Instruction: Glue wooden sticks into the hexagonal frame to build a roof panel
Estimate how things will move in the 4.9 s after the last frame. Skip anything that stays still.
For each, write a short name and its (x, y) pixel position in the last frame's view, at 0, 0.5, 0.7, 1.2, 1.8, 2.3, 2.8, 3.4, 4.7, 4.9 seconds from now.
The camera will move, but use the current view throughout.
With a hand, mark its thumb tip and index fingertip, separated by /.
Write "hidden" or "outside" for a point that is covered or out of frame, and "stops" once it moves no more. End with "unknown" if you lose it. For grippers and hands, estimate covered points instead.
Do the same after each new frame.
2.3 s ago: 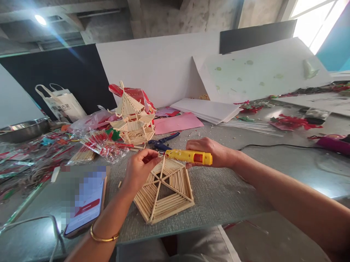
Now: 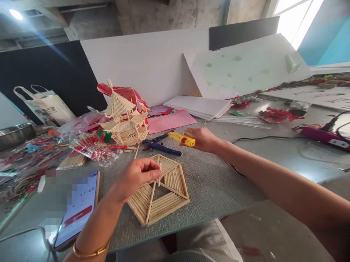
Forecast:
yellow hot glue gun: (182, 139) (185, 138) (184, 138) (184, 139) (184, 140) (184, 142) (184, 145) stops
short wooden stick: (160, 175) (166, 187) (166, 188) hidden hidden hidden hidden hidden hidden hidden
left hand: (163, 173)/(160, 173) (166, 188)/(165, 192) (165, 191)/(165, 194) (163, 193)/(165, 195) (162, 192)/(165, 197) stops
right hand: (181, 145)/(188, 141) (183, 144)/(190, 141) (183, 145)/(190, 141) (183, 147)/(190, 143) (183, 148)/(190, 144) (183, 149)/(190, 144) (193, 151)/(189, 147) stops

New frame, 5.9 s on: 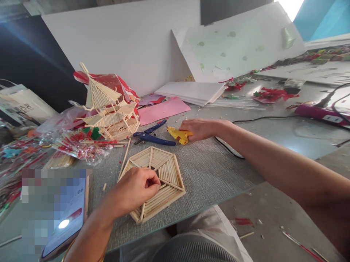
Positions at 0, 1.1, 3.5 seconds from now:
hexagonal wooden stick panel: (153, 182) (153, 182) (153, 193)
left hand: (158, 185)/(158, 192) (158, 185)/(159, 192) (142, 202)/(145, 189)
right hand: (189, 140)/(184, 136) (189, 140)/(183, 136) (179, 190)/(173, 185)

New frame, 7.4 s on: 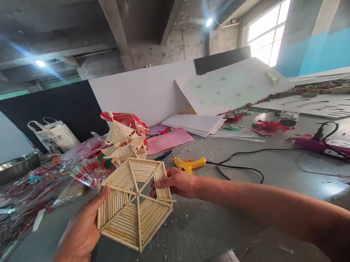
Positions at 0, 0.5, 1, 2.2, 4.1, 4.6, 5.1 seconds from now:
hexagonal wooden stick panel: (137, 199) (137, 200) (141, 204) (142, 210) (139, 179) (139, 184) (144, 180)
short wooden stick: (166, 200) (166, 201) (167, 204) (105, 220) hidden (111, 167) (160, 235)
left hand: (115, 190)/(114, 180) (117, 191)/(116, 181) (118, 187)/(113, 182) (106, 215)/(105, 213) unknown
right hand: (156, 187)/(154, 187) (155, 188)/(155, 187) (156, 187)/(154, 187) (155, 186)/(155, 190) (153, 202)/(151, 215) (161, 172)/(157, 159) (162, 169)/(164, 168)

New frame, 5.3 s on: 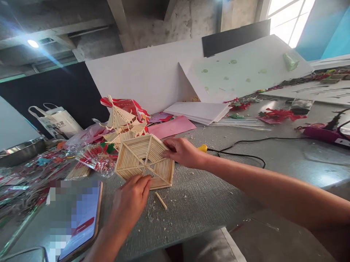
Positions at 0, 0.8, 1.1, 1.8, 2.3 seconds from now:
left hand: (149, 182)/(152, 178) (150, 179)/(152, 184) (153, 179)/(152, 183) (144, 182)/(144, 177) (145, 184)/(148, 179)

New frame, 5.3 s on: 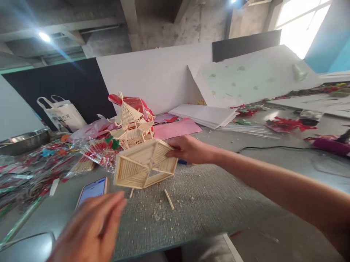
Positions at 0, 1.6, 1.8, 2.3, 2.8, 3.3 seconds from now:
yellow hot glue gun: hidden hidden (192, 154) (195, 140) (194, 160) (194, 160)
hexagonal wooden stick panel: (147, 164) (154, 191) stops
short wooden stick: (169, 199) (152, 153) (166, 148) (163, 149) stops
left hand: (132, 207)/(142, 192) (154, 149)/(154, 148) (171, 148)/(169, 145) (163, 151)/(162, 150) stops

